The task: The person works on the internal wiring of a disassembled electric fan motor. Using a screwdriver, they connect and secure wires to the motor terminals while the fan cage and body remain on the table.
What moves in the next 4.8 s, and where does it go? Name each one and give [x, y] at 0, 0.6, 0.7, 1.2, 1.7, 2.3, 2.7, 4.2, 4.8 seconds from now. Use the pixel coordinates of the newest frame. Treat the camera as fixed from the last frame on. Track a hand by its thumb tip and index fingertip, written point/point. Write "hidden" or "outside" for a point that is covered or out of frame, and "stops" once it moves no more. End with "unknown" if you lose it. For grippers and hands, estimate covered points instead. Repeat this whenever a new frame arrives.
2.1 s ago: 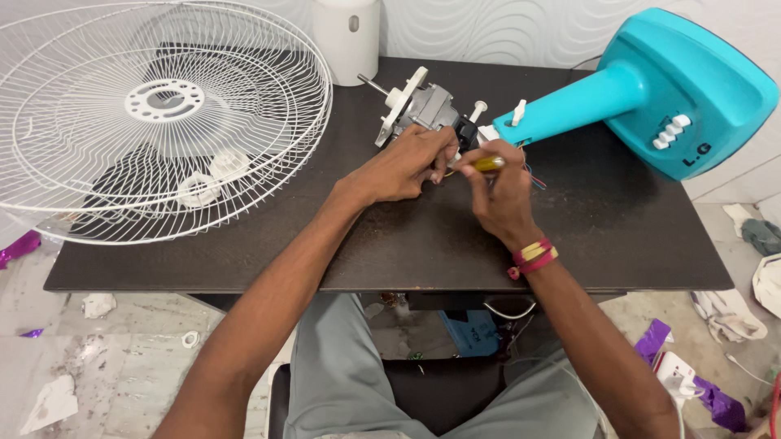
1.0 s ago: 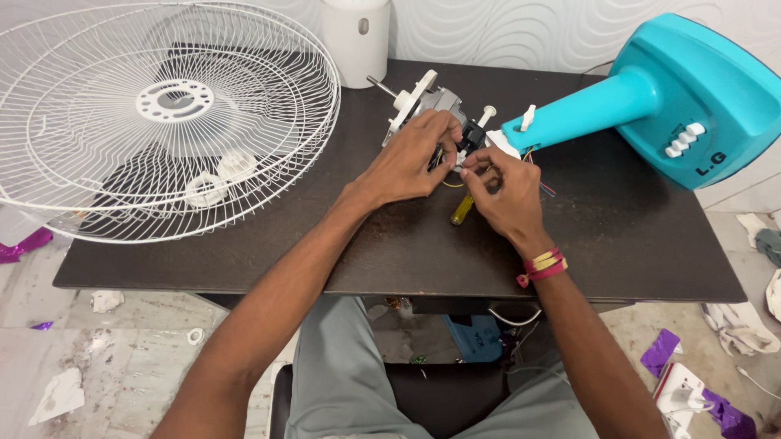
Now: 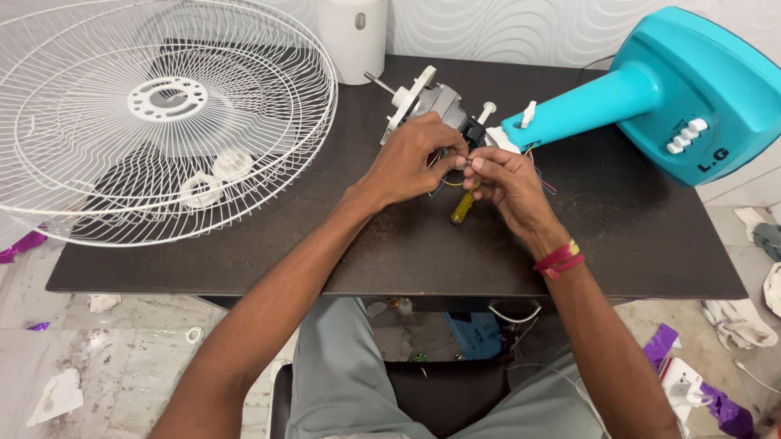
left hand: [462, 162]/[460, 155] [462, 163]/[462, 158] [463, 163]/[459, 156] [463, 161]/[452, 150] [469, 163]/[463, 149] [465, 159]/[467, 149] [467, 164]/[469, 158] [478, 168]/[467, 164] [467, 160]/[464, 154]
right hand: [477, 158]/[467, 161] [474, 159]/[476, 147] [473, 159]/[474, 147] [476, 158]/[474, 149] [479, 159]/[482, 158] [477, 157]/[483, 149] [481, 158]/[483, 154] stops

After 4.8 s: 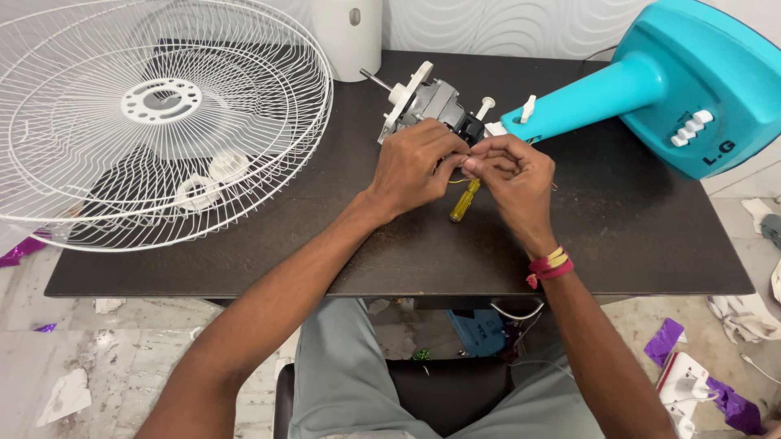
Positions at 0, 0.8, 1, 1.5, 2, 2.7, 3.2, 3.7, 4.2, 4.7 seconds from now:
right hand: [470, 159]/[474, 149] [477, 152]/[473, 166] [483, 150]/[478, 176] [470, 156]/[481, 143] [476, 155]/[475, 156] [482, 154]/[470, 162] [473, 161]/[474, 155] [466, 162]/[466, 146] [466, 163]/[466, 155] [468, 165]/[476, 165]

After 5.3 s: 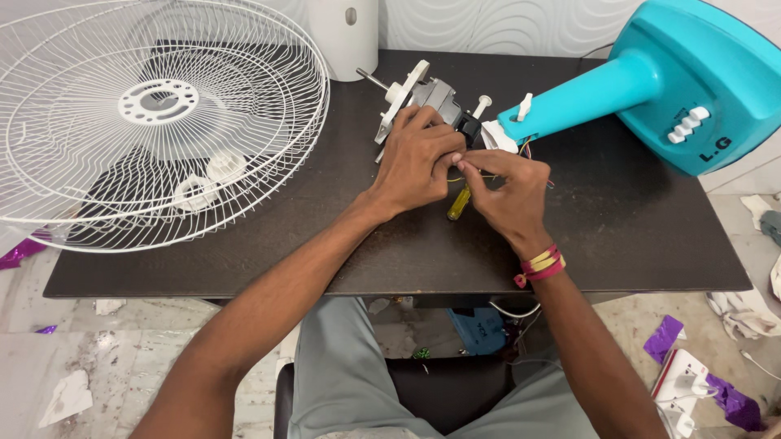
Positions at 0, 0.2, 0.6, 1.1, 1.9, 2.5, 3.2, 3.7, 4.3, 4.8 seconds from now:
left hand: [452, 157]/[454, 156] [455, 158]/[456, 161] [450, 157]/[453, 156] [452, 154]/[452, 152] [460, 137]/[458, 135] [460, 130]/[458, 128] [469, 143]/[469, 134] [470, 149]/[470, 138] stops
right hand: [462, 161]/[459, 150] [467, 165]/[468, 155] [471, 162]/[480, 164] [466, 160]/[462, 151] [460, 210]/[461, 196] [573, 182]/[563, 159] [521, 208]/[523, 195] [511, 198]/[522, 203] [466, 172]/[480, 174] [504, 172]/[507, 183]

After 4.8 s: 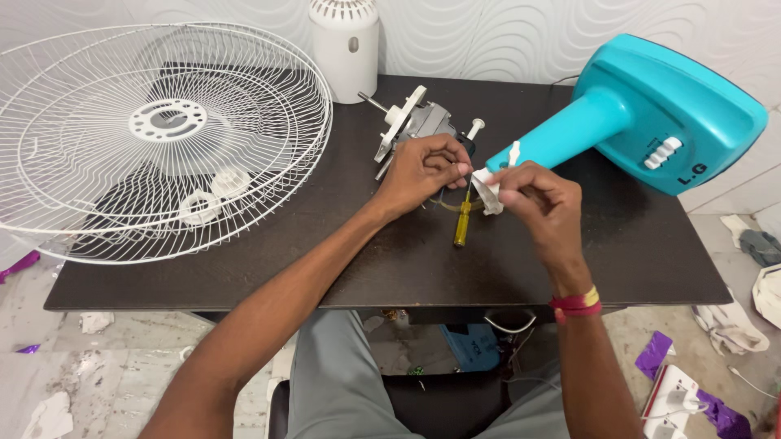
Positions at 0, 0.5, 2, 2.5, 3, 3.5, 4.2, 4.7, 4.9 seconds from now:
left hand: [466, 168]/[465, 164] [464, 162]/[466, 153] [463, 161]/[467, 156] [463, 162]/[465, 161] [463, 165]/[463, 167] [464, 170]/[464, 171] [468, 178]/[467, 173] [461, 180]/[458, 179] [461, 182]/[458, 180]
right hand: [500, 192]/[502, 201] [520, 231]/[504, 211] [470, 163]/[474, 163] [465, 168]/[470, 163] [481, 159]/[485, 144] [471, 168]/[478, 166] [472, 173]/[484, 171] [474, 175]/[468, 166] [482, 176]/[467, 169]

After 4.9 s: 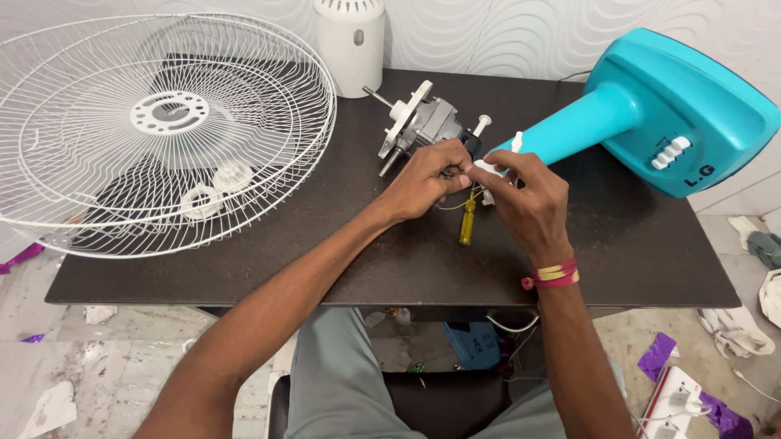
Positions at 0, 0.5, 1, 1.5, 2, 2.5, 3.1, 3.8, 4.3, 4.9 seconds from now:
right hand: [488, 174]/[472, 168] [485, 183]/[466, 175] [481, 184]/[472, 179] [476, 179]/[485, 180] [482, 175]/[486, 181] [489, 173]/[491, 168] [473, 181]/[481, 175] [485, 175]/[489, 170] [480, 175]/[484, 172] [480, 177]/[486, 182]

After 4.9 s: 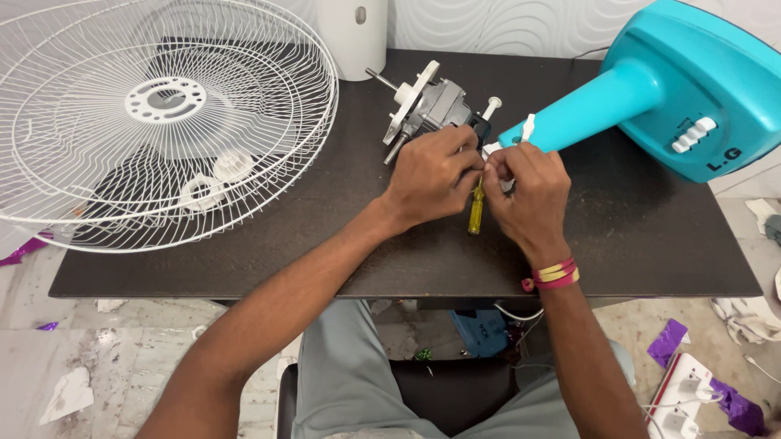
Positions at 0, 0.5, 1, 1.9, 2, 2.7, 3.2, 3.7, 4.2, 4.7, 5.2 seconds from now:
right hand: [488, 164]/[495, 169] [494, 157]/[495, 158] [488, 162]/[495, 160] [501, 156]/[499, 159] [506, 155]/[506, 152] [491, 159]/[500, 162] [496, 154]/[497, 166] [488, 165]/[494, 159] [485, 162]/[495, 163] [489, 158]/[498, 161] [499, 154]/[506, 155]

